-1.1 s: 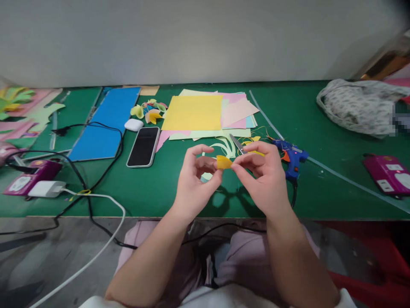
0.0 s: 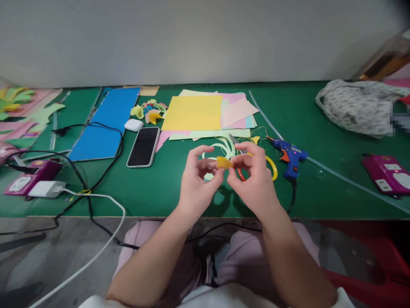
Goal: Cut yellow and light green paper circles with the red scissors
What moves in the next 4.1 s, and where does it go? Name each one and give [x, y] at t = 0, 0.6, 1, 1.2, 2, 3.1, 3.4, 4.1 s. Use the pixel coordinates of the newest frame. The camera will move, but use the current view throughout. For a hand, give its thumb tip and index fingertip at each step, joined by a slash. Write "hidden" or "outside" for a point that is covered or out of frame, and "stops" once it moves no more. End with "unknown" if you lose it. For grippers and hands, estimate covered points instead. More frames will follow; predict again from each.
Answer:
left hand: [225, 170]/[212, 151] [224, 168]/[219, 151] [221, 167]/[219, 152] [223, 166]/[218, 150] [221, 164]/[220, 159] [220, 172]/[224, 161] [214, 168]/[216, 158] [217, 167]/[212, 155]
right hand: [232, 170]/[234, 148] [231, 170]/[238, 147] [233, 164]/[234, 151] [231, 163]/[228, 166] stops

